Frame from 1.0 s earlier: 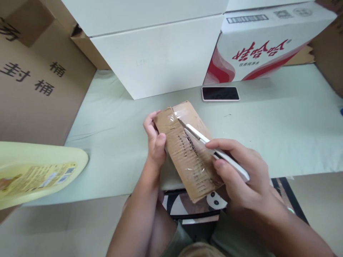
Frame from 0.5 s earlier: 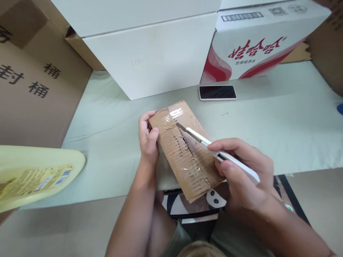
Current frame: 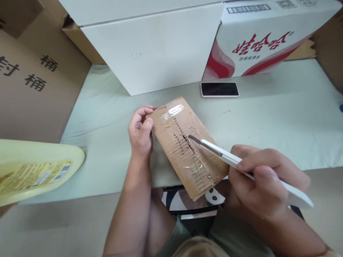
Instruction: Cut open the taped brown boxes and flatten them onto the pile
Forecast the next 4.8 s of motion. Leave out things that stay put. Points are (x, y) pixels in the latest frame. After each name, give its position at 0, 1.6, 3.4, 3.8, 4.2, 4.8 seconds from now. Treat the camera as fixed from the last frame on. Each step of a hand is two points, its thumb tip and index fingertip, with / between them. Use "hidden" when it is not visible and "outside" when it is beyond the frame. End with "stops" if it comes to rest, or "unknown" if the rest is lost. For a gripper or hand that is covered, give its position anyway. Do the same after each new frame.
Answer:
white utility knife: (249, 168) (254, 129) hidden hidden hidden hidden
small taped brown cardboard box: (186, 148) (190, 147) (168, 135) (180, 121) (190, 104) (183, 104)
left hand: (152, 119)/(151, 114) (150, 119)/(153, 113) (108, 118)/(123, 128) (123, 119)/(118, 109) (146, 122)/(149, 110) (153, 123)/(149, 119)
right hand: (240, 162)/(231, 171) (305, 128)/(258, 131) (212, 143)/(198, 122) (214, 139)/(219, 115) unknown

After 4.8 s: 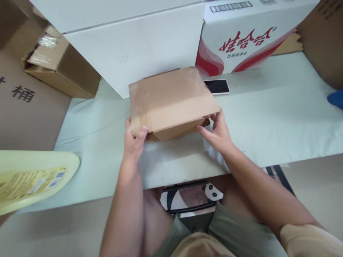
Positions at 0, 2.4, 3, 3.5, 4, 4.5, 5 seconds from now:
small taped brown cardboard box: (173, 104) (181, 146) (182, 158) (183, 150) (155, 106) (165, 71) (254, 58)
left hand: (143, 125)/(141, 122) (137, 128)/(132, 131) (158, 138)/(154, 135) (141, 130)/(150, 132) (125, 123)/(124, 122) (115, 117)/(128, 115) (125, 118)/(133, 115)
right hand: (195, 127)/(203, 115) (217, 117)/(217, 117) (206, 122)/(207, 124) (206, 117)/(205, 118) (230, 103)/(217, 112) (226, 119)/(225, 129) unknown

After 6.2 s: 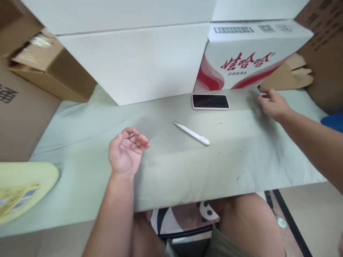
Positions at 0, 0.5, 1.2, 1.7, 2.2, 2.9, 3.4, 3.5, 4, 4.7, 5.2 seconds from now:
small taped brown cardboard box: (53, 69) (53, 69) (64, 69) (140, 144) (164, 153) (144, 145) (155, 110) (167, 118) (166, 131) (147, 144) (148, 145)
left hand: (123, 131)/(135, 134) (99, 145)/(104, 157) (44, 161)/(62, 173) (74, 142)/(62, 129) (135, 131)/(133, 121) unknown
right hand: (256, 99)/(256, 93) (119, 121)/(107, 120) (73, 92)/(70, 78) (176, 156)/(172, 137) (202, 168)/(187, 161) (205, 146)/(179, 148) (199, 159)/(183, 136) (201, 159)/(185, 136) (195, 162)/(182, 148) (181, 178)/(166, 168) (183, 177)/(168, 169)

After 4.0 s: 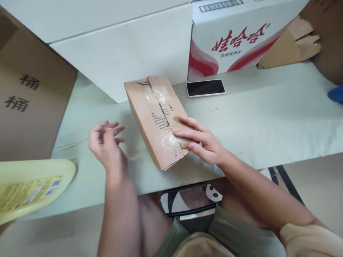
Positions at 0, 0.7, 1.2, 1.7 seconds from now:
small taped brown cardboard box: (158, 121) (139, 136) (140, 137) (153, 147)
left hand: (115, 129)/(108, 124) (134, 143)/(102, 114) (133, 147)/(103, 116) (134, 140)/(123, 119)
right hand: (187, 147)/(173, 135) (175, 161)/(160, 153) (176, 161)/(162, 154) (182, 157)/(170, 158)

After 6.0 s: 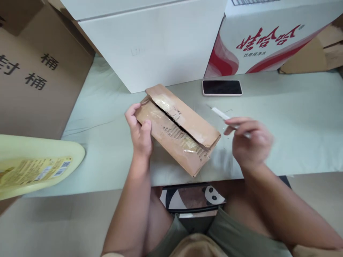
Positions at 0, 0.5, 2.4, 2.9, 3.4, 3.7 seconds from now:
small taped brown cardboard box: (177, 130) (178, 130) (160, 146) (193, 107) (190, 106) (187, 103)
left hand: (149, 123)/(138, 107) (141, 119)/(139, 108) unknown
right hand: (210, 140)/(210, 133) (200, 133)/(198, 130) (203, 165)/(191, 140) (202, 145)/(202, 139) (205, 138)/(203, 135) (206, 137)/(204, 135)

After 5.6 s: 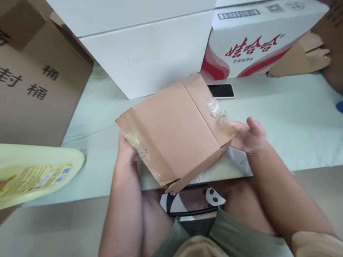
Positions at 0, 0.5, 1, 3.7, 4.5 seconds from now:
small taped brown cardboard box: (176, 133) (191, 152) (185, 155) (293, 50) (287, 45)
left hand: (139, 121)/(140, 127) (163, 135)/(155, 133) (147, 125)/(154, 129) (122, 113)/(135, 120) (112, 115)/(131, 121)

